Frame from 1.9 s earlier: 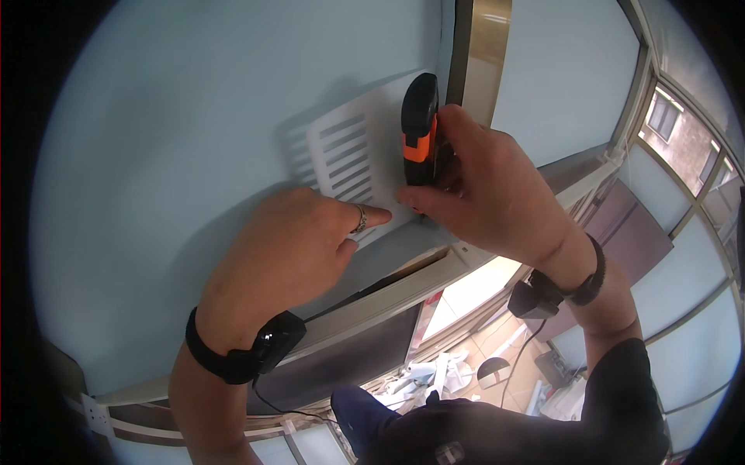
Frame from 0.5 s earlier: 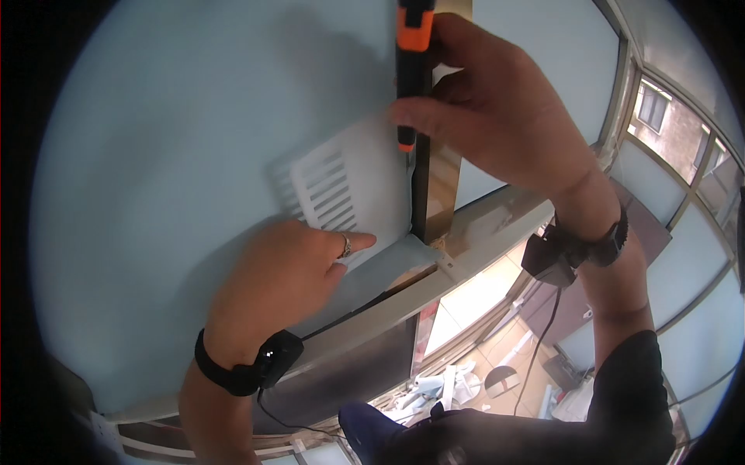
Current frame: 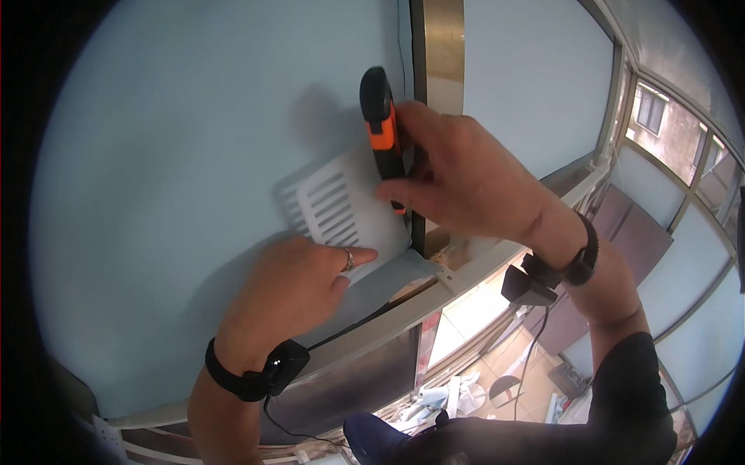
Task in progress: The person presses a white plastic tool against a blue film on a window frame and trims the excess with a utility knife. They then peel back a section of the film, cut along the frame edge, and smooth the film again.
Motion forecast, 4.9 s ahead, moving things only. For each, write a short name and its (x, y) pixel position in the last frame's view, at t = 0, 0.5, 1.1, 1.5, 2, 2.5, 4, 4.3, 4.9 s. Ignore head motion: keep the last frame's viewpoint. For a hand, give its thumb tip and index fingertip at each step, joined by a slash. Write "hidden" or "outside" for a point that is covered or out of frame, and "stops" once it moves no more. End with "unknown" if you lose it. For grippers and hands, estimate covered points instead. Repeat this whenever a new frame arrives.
white slotted plastic squeegee: (355, 212) (353, 204) (334, 152) (332, 148) (338, 139) (338, 135) (352, 151) (332, 136) (336, 137)
black and orange utility knife: (385, 149) (389, 76) (378, 64) (371, 37) outside (591, 111) (414, 22) (448, 21) (545, 25)
thin strip of blue film: hidden hidden (402, 40) (402, 40) (402, 40) (402, 40) (402, 36) (428, 30) (540, 18)
left hand: (335, 282)/(361, 257) (331, 279)/(355, 252) (337, 222)/(351, 207) (331, 207)/(343, 201) (334, 211)/(347, 204) (330, 211)/(344, 206) (337, 229)/(344, 228) (331, 216)/(341, 212) (331, 213)/(338, 209)
right hand: (395, 190)/(394, 136) (385, 124)/(400, 86) (384, 109)/(381, 60) (373, 79)/(388, 40) outside (578, 141)/(562, 95) (413, 36)/(434, 25) (446, 31)/(458, 29) (541, 34)/(539, 40)

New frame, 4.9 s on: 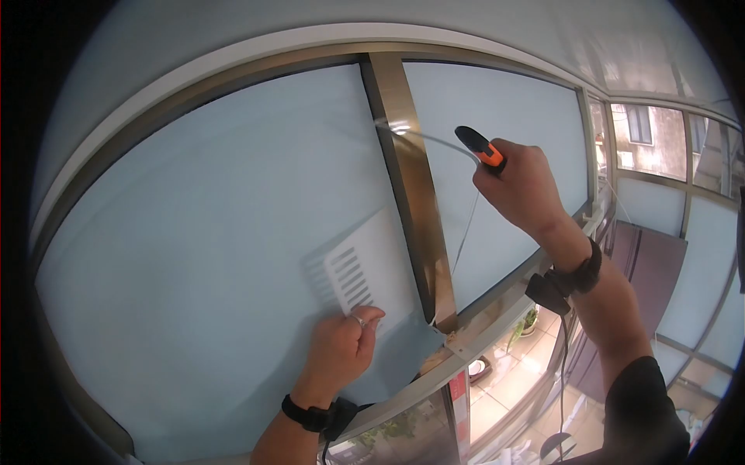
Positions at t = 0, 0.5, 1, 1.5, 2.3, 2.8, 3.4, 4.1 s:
white slotted plastic squeegee: (371, 270) (377, 280) (381, 290) (381, 290) (382, 285) (384, 286) (349, 273) (394, 334)
black and orange utility knife: (491, 158) (553, 273) (575, 319) (577, 333) (528, 354) (555, 402) (549, 424) (531, 424)
thin strip of blue film: (478, 172) (517, 279) (544, 313) (471, 360) (505, 338) hidden hidden hidden
left hand: (375, 318)/(379, 315) (375, 326)/(383, 318) (383, 337)/(391, 334) (383, 339)/(388, 337) (385, 336)/(392, 334) (382, 338)/(391, 334) (303, 315)/(292, 258) (357, 355)/(379, 319)
right hand: (488, 169)/(490, 170) (532, 278)/(533, 284) (565, 313)/(566, 314) (572, 322)/(569, 322) (511, 353)/(513, 354) (548, 410)/(552, 407) (544, 426)/(546, 424) (525, 428)/(525, 429)

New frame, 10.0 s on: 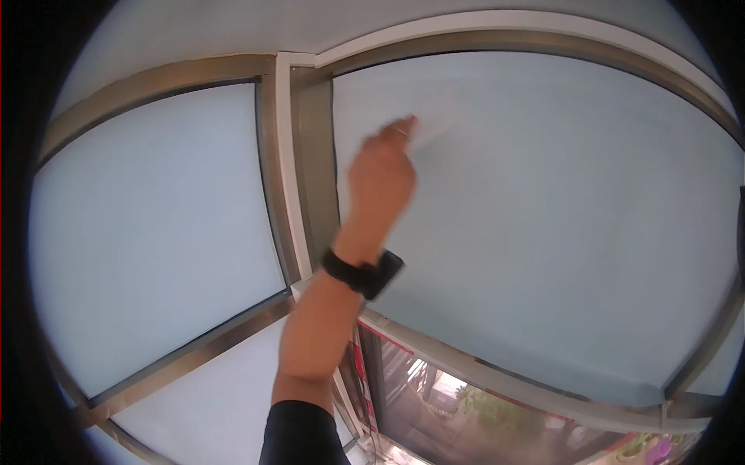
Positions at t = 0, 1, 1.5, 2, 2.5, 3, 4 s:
white slotted plastic squeegee: (425, 126) (368, 255) (451, 267) (619, 324) (669, 368) (677, 366) (670, 390)
left hand: (393, 150)/(408, 119) (338, 259)/(366, 240) (426, 262)/(448, 229) (587, 321)/(630, 303) (649, 361)/(681, 353) (660, 359)/(690, 348) (666, 374)/(687, 353)

